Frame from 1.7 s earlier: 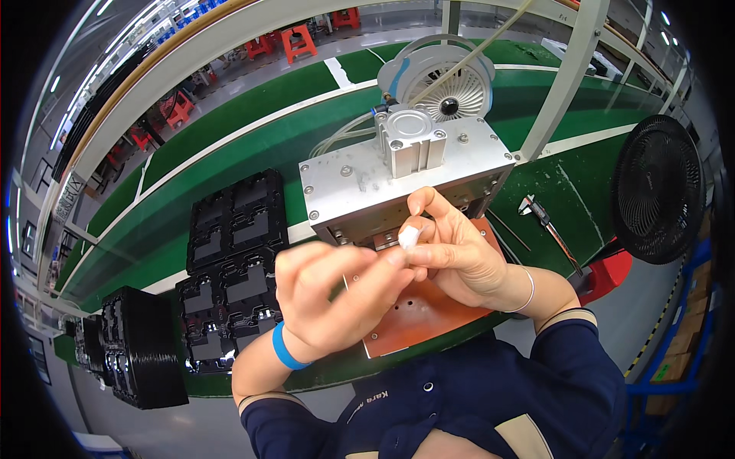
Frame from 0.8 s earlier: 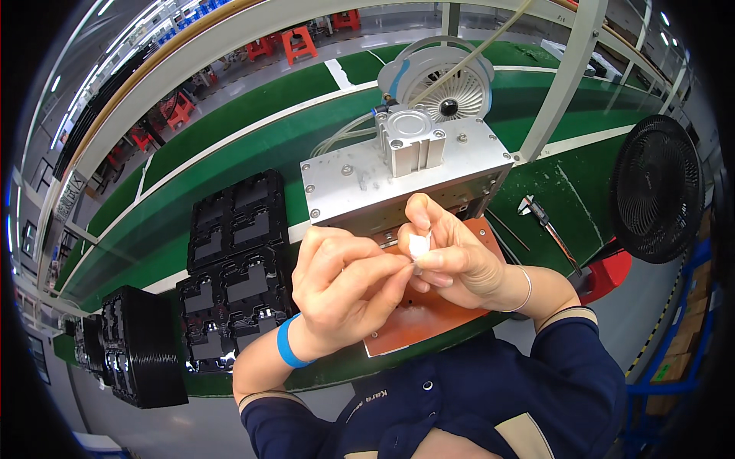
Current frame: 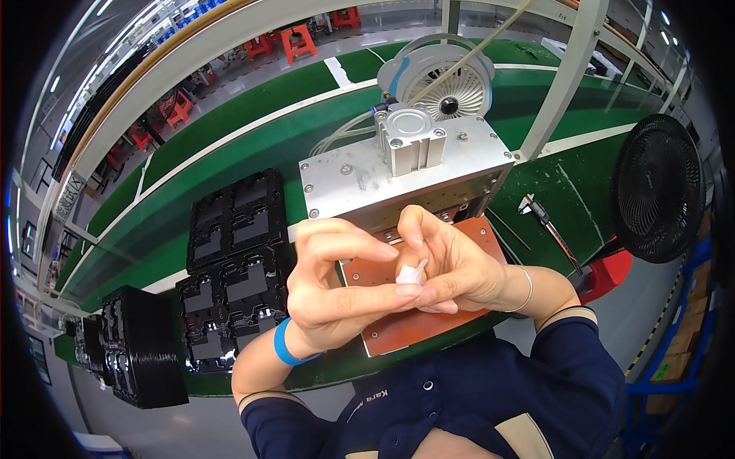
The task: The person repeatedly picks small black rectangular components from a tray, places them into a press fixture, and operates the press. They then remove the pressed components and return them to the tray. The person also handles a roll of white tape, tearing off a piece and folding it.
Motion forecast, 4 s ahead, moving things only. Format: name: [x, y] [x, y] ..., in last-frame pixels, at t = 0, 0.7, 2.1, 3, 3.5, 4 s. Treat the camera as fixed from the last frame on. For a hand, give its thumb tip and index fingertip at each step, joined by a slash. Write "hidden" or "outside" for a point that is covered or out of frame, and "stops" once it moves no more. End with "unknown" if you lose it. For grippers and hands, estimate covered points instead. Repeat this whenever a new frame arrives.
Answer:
small piece of white tape: [410, 274] [418, 260] [405, 260] [427, 286] [396, 251] [395, 254]
left hand: [410, 306]/[415, 294] [408, 287]/[394, 277] [404, 285]/[407, 286] [411, 284]/[404, 270] [390, 269]/[396, 253] [380, 251]/[400, 232]
right hand: [424, 305]/[412, 242] [433, 256]/[434, 210] [417, 254]/[411, 228] [424, 265]/[409, 231] [415, 250]/[404, 221] [410, 246]/[410, 218]

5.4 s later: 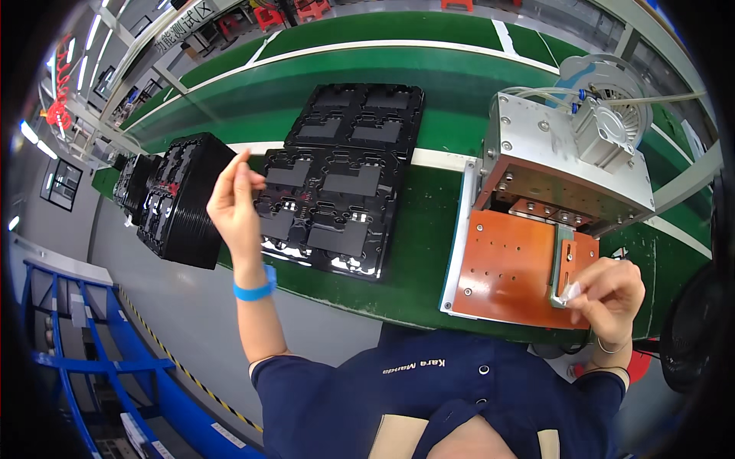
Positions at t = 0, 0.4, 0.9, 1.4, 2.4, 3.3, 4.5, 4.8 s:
small piece of white tape: [568, 294] [562, 281] [554, 268] [548, 257] [544, 242] [556, 266] [545, 269] [568, 273]
black L-shaped component: [276, 226] [279, 226] [269, 221] [509, 276] [507, 289] [506, 275] [505, 271] [510, 269]
left hand: [247, 170]/[252, 153] [277, 203]/[263, 213] [270, 201]/[251, 217] [505, 264]/[495, 256] [476, 297]/[505, 283] [475, 286]/[513, 268] [484, 275]/[517, 261] [485, 275]/[515, 257]
right hand: [561, 302]/[588, 299] [573, 280]/[586, 273] [598, 261]/[604, 253] [543, 286]/[545, 265] [532, 278]/[538, 253] [538, 303]/[550, 279] [523, 316]/[539, 276] [536, 306]/[556, 278]

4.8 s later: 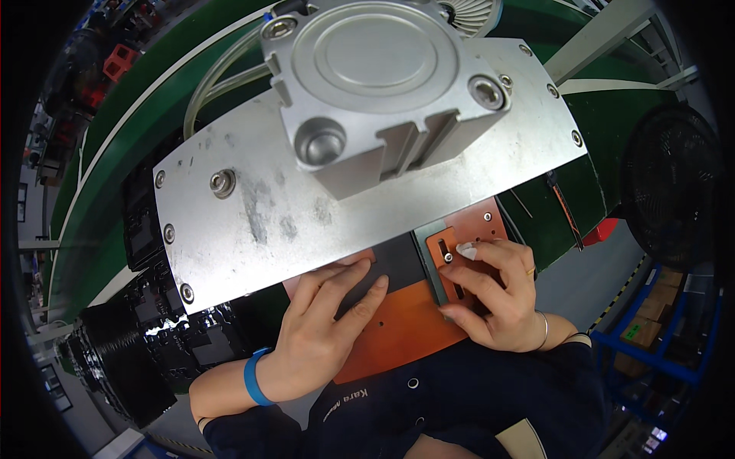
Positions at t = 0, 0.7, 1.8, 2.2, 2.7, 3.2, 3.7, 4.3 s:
small piece of white tape: [466, 250] [440, 248] [456, 240] [464, 237] hidden hidden hidden hidden
black L-shaped component: [393, 267] [391, 264] [412, 317] [386, 359] [371, 312] [372, 332] stops
digital caliper: [558, 196] [558, 196] [558, 196] [558, 196] [554, 176] [512, 253] [489, 263] [488, 272]
left hand: [356, 316]/[378, 280] [353, 316]/[381, 279] [366, 341]/[377, 309] [367, 357]/[372, 327] [372, 293]/[369, 262] [376, 306]/[378, 284] stops
right hand: [443, 308]/[450, 272] [428, 317]/[418, 278] [427, 315]/[429, 306] [476, 291]/[477, 272] [555, 189]/[561, 181] [511, 265]/[532, 217] [480, 277]/[498, 233] [480, 280]/[498, 241]

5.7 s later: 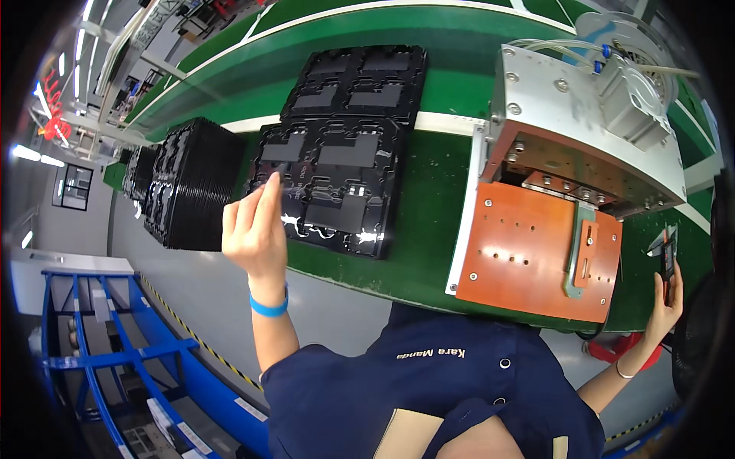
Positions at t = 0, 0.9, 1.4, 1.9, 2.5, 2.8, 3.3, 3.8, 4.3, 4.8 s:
small piece of white tape: hidden hidden hidden hidden [585, 229] [578, 249] [568, 254] [556, 255] stops
black L-shaped component: [340, 215] [351, 208] [500, 238] [533, 262] [532, 258] [547, 238] [557, 222] [553, 223] stops
digital caliper: [667, 262] [643, 252] [652, 248] stops
left hand: [280, 193]/[281, 174] [357, 209]/[329, 209] [489, 246]/[454, 238] [490, 285]/[509, 261] [479, 287]/[512, 269] [492, 267]/[527, 250] [501, 249]/[539, 233] [502, 253]/[537, 234] stops
right hand: [660, 277]/[673, 262] [641, 261]/[654, 250] [616, 265]/[622, 255] [540, 269]/[539, 248] [569, 261]/[581, 232] [559, 285]/[572, 258] [549, 292]/[560, 266] [537, 307]/[551, 267] [531, 309]/[548, 262] [530, 307]/[549, 260]

